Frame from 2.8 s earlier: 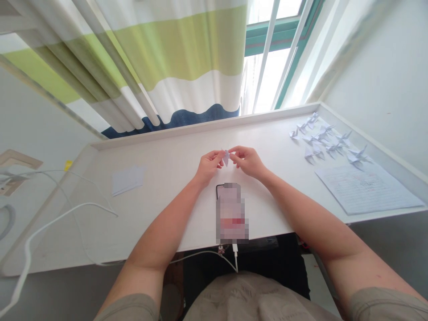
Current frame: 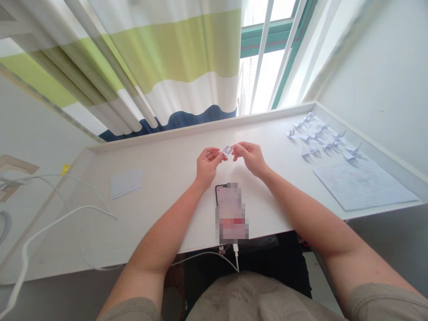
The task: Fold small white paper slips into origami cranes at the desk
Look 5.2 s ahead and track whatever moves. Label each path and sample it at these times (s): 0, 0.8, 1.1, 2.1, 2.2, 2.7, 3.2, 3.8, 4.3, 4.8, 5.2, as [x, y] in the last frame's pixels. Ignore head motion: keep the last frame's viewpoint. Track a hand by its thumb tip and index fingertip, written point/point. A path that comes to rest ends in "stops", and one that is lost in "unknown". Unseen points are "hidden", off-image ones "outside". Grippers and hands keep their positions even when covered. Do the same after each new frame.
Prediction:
white origami crane: [227, 152] [223, 153] [224, 153] [287, 137] [292, 138] [298, 142] [299, 146] stops
small white paper slip: [126, 183] [126, 183] [126, 183] [126, 183] [126, 183] [126, 183] [126, 183] [126, 183] [123, 187] [123, 195] [136, 174]
left hand: [226, 152]/[218, 152] [226, 156]/[223, 156] [227, 158]/[225, 157] [285, 143]/[283, 142] [289, 143]/[286, 142] [295, 147]/[292, 145] [293, 147]/[290, 143] [139, 189]/[141, 182] [121, 202]/[128, 195] [121, 200]/[128, 199] [129, 179]/[131, 174]
right hand: [233, 144]/[232, 152] [224, 156]/[229, 159] [225, 157]/[230, 159] [290, 139]/[286, 136] [297, 138]/[293, 138] [303, 139]/[299, 141] [307, 137]/[299, 134] [168, 177]/[164, 177] [132, 193]/[127, 189] [131, 189]/[132, 192] [140, 168]/[143, 173]

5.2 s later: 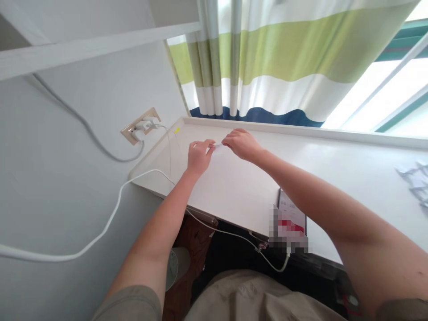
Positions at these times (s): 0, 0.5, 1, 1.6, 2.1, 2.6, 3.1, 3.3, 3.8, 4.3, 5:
small white paper slip: [219, 147] [307, 163] [308, 163] [302, 166] [305, 160] [305, 161] [304, 169] [306, 169] [307, 175] [312, 168] [311, 170]
left hand: [213, 149]/[217, 145] [303, 150]/[295, 146] [307, 159]/[293, 156] [303, 152]/[289, 155] [309, 158]/[298, 156] [310, 161]/[299, 158] [293, 167]/[304, 166] [300, 164]/[304, 162] [310, 169]/[304, 158] [313, 165]/[304, 170] [312, 166]/[303, 171]
right hand: [226, 144]/[223, 149] [320, 152]/[317, 156] [320, 161]/[310, 162] [314, 172]/[319, 178] [320, 163]/[313, 171] [323, 163]/[313, 163] [315, 167]/[309, 164] [312, 168]/[309, 165] [312, 170]/[306, 171] [327, 160]/[315, 166] [332, 157]/[317, 163]

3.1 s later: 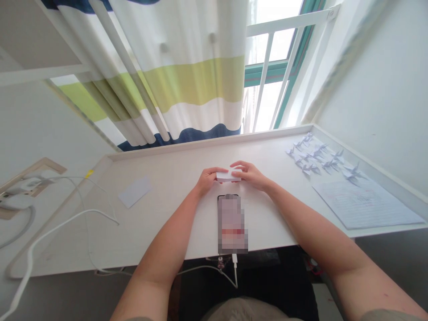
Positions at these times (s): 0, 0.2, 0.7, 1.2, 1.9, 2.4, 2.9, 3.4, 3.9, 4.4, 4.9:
small white paper slip: [228, 175] [229, 174] [232, 179] [231, 172] [232, 174] [229, 170] [227, 167] [224, 164] [225, 166] [220, 165] [220, 165]
left hand: [220, 176]/[227, 172] [222, 172]/[227, 168] [229, 174]/[226, 166] [230, 171]/[229, 176] [231, 171]/[229, 177] [229, 169]/[227, 175] [227, 166]/[225, 172] [223, 164]/[221, 169] [225, 166]/[223, 172] [222, 166]/[219, 172] [222, 167]/[218, 173]
right hand: [232, 171]/[231, 169] [230, 173]/[231, 170] [230, 174]/[230, 176] [234, 164]/[233, 170] [236, 161]/[234, 167] [233, 164]/[234, 173] [228, 169]/[231, 178] [226, 172]/[229, 178] [228, 174]/[229, 176] [222, 194]/[221, 168] [221, 201]/[222, 164]

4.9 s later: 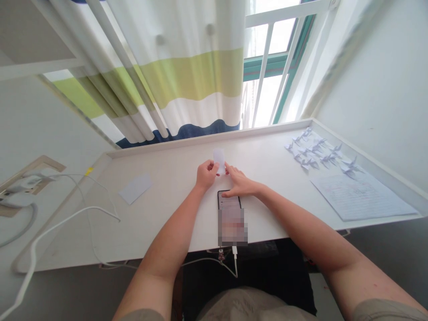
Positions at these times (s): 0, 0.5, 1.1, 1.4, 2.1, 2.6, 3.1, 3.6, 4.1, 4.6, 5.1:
small white paper slip: [219, 161] [219, 162] [219, 162] [229, 168] [228, 168] [224, 165] [226, 167] [225, 171] stops
left hand: [221, 163]/[218, 169] [220, 164]/[218, 168] [221, 163]/[218, 169] [230, 170]/[224, 175] [228, 166]/[226, 172] [228, 164]/[225, 168] [228, 163]/[227, 167] [228, 167]/[225, 171] stops
right hand: [221, 196]/[221, 160] [222, 193]/[222, 162] [226, 184]/[221, 164] [230, 164]/[230, 166] [230, 163]/[232, 171] [225, 169]/[225, 164] [224, 171]/[223, 165] [220, 196]/[218, 161] [221, 194]/[219, 161] [226, 181]/[221, 171] [224, 195]/[218, 167]

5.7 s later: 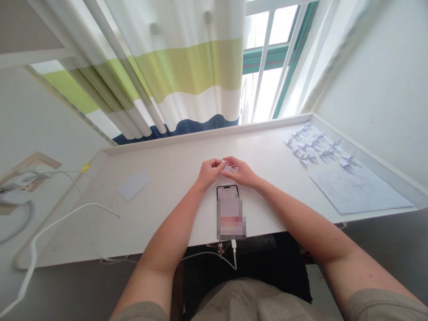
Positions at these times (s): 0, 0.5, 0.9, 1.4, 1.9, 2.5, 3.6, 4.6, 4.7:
small white paper slip: [227, 167] [225, 164] [223, 161] [221, 159] [226, 159] [223, 164] [225, 165] stops
left hand: [228, 163]/[224, 167] [228, 161]/[226, 165] [227, 160]/[225, 165] [227, 160]/[225, 165] [220, 160]/[216, 162] [223, 163]/[222, 168] [228, 164]/[220, 157] [229, 162]/[226, 170] [230, 162]/[225, 170]
right hand: [221, 173]/[220, 162] [224, 164]/[223, 165] [226, 163]/[224, 163] [224, 166]/[220, 164] [230, 161]/[230, 161] [227, 163]/[231, 166] [228, 161]/[230, 164] [230, 156]/[231, 164] [232, 154]/[231, 164]

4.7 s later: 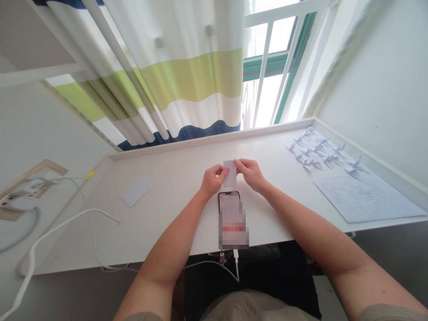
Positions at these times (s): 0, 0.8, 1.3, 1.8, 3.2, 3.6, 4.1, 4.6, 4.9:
small white paper slip: [229, 173] [228, 169] [225, 167] [222, 164] [228, 167] stops
left hand: [231, 168]/[227, 176] [227, 163]/[223, 174] [223, 160]/[220, 174] [220, 159]/[220, 170] [227, 163]/[227, 168] [229, 165]/[225, 171] [221, 166]/[217, 171] [226, 168]/[225, 166] [226, 168]/[226, 166]
right hand: [233, 160]/[233, 170] [231, 162]/[233, 175] [228, 164]/[233, 178] [225, 165]/[232, 178] [224, 171]/[224, 164] [227, 168]/[225, 170] [230, 169]/[228, 168] stops

